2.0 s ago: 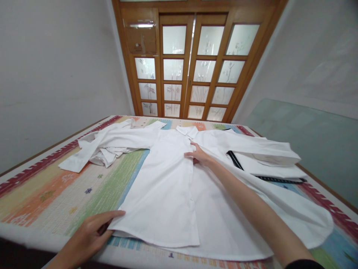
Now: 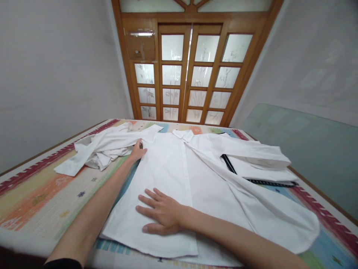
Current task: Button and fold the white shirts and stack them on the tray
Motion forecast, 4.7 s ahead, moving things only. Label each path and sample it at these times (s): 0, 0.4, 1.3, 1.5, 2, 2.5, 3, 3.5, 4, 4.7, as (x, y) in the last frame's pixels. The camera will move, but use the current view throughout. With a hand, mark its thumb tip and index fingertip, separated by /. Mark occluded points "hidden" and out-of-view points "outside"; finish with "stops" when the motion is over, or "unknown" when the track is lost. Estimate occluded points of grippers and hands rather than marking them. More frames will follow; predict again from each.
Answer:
left hand: (148, 151)/(142, 140) (149, 152)/(135, 142) (139, 177)/(135, 179) (140, 177)/(133, 178) (136, 183)/(129, 185) (137, 184)/(130, 182) (130, 192)/(121, 193) (124, 195)/(126, 181) (119, 182)/(122, 169) (164, 153)/(162, 147)
right hand: (144, 236)/(136, 210) (145, 244)/(135, 215) (157, 246)/(146, 219) (167, 253)/(155, 225) (195, 260)/(187, 252) (218, 263)/(214, 266) (233, 268)/outside (198, 219)/(192, 210) (195, 243)/(179, 216) (206, 257)/(186, 222)

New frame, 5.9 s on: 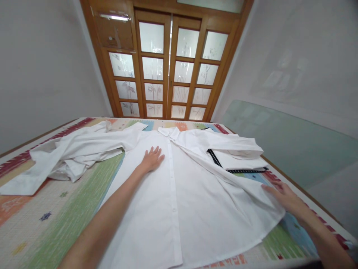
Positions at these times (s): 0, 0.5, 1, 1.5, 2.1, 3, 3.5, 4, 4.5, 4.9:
white button-up shirt: (174, 177) (174, 177) (176, 177) (176, 177) (176, 177) (176, 177) (174, 178) (174, 178) (173, 173) (174, 169)
left hand: (163, 156)/(161, 150) (155, 154)/(153, 148) (158, 157)/(151, 147) (172, 151)/(172, 147) (178, 146)/(181, 139) (170, 154)/(171, 149) (166, 159)/(166, 151) (168, 159)/(164, 151) (172, 161)/(167, 152) (172, 161)/(164, 151)
right hand: (263, 182)/(266, 180) (268, 185)/(267, 175) (212, 223)/(203, 194) (225, 223)/(218, 216) (244, 211)/(247, 220) (232, 216)/(229, 211) outside/(179, 265) (188, 213)/(181, 213) (173, 140)/(170, 139) (171, 138)/(168, 133)

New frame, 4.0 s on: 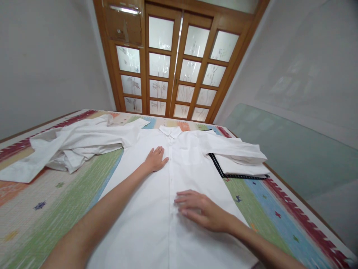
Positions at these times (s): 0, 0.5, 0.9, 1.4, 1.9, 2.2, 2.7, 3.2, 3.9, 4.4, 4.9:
white button-up shirt: (172, 178) (172, 172) (172, 168) (172, 169) (173, 171) (173, 171) (172, 172) (170, 171) stops
left hand: (167, 158)/(164, 150) (171, 160)/(167, 151) (172, 160)/(164, 150) (173, 162)/(173, 151) (173, 162)/(172, 153) (173, 161)/(172, 152) (173, 160)/(171, 151) (169, 149)/(168, 145) (165, 132)/(166, 130) stops
right hand: (184, 215)/(177, 215) (174, 139)/(171, 138) (172, 137)/(170, 132) (173, 134)/(171, 131) (172, 140)/(176, 135) (171, 142)/(175, 138) (171, 142)/(173, 137) (171, 142)/(173, 137) (171, 142)/(172, 137) (171, 142)/(172, 137) (172, 136)/(169, 131)

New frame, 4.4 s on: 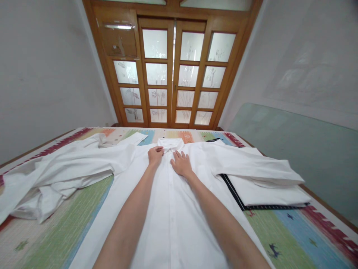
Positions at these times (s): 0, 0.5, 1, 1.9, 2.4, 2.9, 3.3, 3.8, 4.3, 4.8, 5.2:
left hand: (164, 151)/(164, 147) (163, 151)/(164, 146) (167, 152)/(168, 149) (169, 151)/(172, 151) (169, 150)/(170, 150) (169, 147)/(169, 146) (171, 148)/(170, 147) stops
right hand: (172, 160)/(173, 153) (173, 151)/(169, 146) (172, 150)/(170, 150) (175, 148)/(173, 150) (173, 148)/(172, 149) (172, 148)/(172, 148) (172, 149)/(170, 149) (172, 149)/(171, 148) stops

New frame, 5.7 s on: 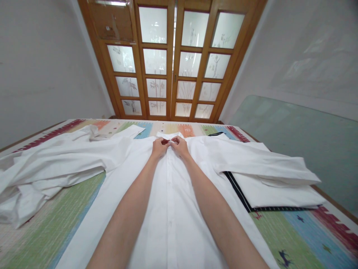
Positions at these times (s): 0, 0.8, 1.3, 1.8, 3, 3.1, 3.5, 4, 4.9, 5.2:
left hand: (170, 144)/(169, 142) (171, 144)/(170, 144) (168, 145)/(172, 144) (168, 144)/(172, 141) (168, 140)/(169, 142) (169, 141)/(169, 141) (172, 142)/(166, 139) (162, 140)/(162, 137) (158, 144)/(160, 139) (162, 149)/(158, 143)
right hand: (171, 144)/(171, 141) (171, 142)/(175, 143) (172, 143)/(175, 144) (173, 143)/(175, 143) (173, 142)/(174, 143) (173, 142)/(174, 143) (173, 142)/(174, 142) (174, 140)/(174, 138) (180, 144)/(177, 140) (179, 146)/(178, 139)

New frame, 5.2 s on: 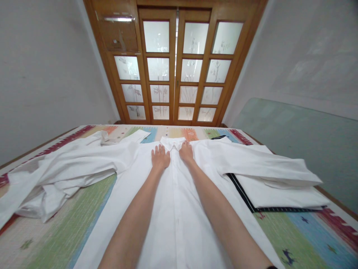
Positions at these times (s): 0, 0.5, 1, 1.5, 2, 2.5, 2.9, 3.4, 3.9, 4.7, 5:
white button-up shirt: (176, 194) (177, 198) (175, 196) (176, 193) (176, 192) (177, 192) (177, 191) (176, 192) (176, 196) (176, 204) (175, 204)
right hand: (183, 149)/(182, 143) (187, 154)/(190, 148) (189, 154)/(188, 147) (190, 147)/(193, 143) (193, 144)/(193, 142) (195, 143)/(195, 143) (196, 142)/(197, 142) (195, 143)/(192, 144) (192, 151)/(201, 147) (170, 164)/(171, 164) (174, 163)/(175, 162)

